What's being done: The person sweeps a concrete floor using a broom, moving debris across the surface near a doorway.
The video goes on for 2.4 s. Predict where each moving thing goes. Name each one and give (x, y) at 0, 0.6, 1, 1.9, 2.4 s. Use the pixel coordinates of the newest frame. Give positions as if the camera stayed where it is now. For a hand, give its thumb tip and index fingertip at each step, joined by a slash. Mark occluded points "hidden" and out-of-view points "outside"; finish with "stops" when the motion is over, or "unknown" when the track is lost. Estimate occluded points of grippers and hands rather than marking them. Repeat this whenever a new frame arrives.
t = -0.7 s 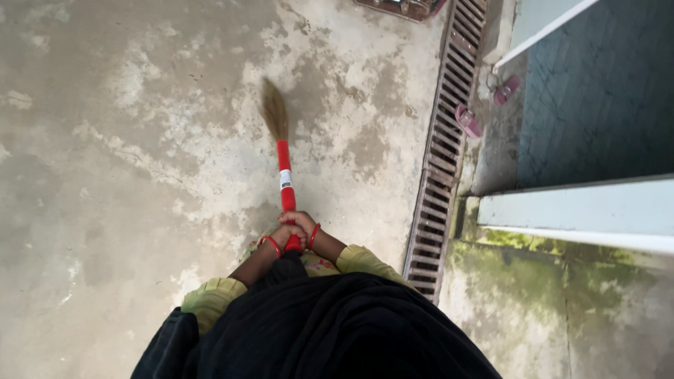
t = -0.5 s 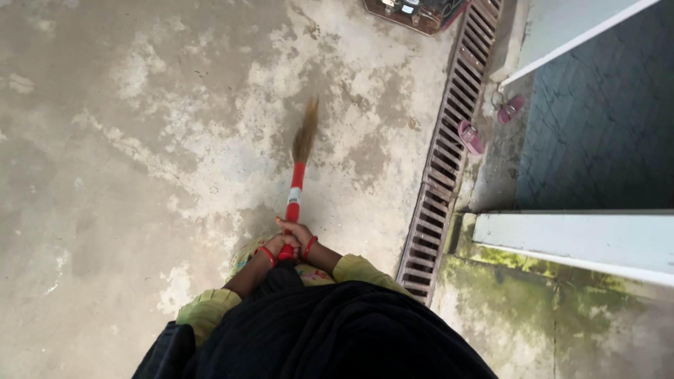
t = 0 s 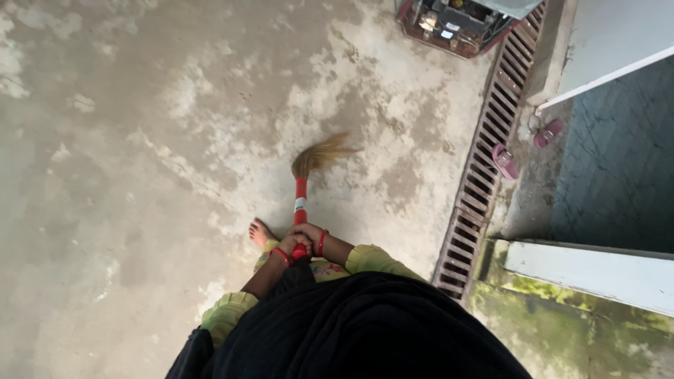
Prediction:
grass broom with red handle: (301, 189) (168, 151) (161, 149) (39, 134) (20, 47)
left hand: (314, 238)/(315, 242) (227, 205)/(233, 206) (221, 168)/(225, 169) (131, 131)/(134, 128) (85, 94)/(92, 96)
right hand: (288, 230)/(285, 236) (203, 212)/(209, 215) (201, 173)/(203, 179) (97, 136)/(106, 140) (45, 92)/(57, 99)

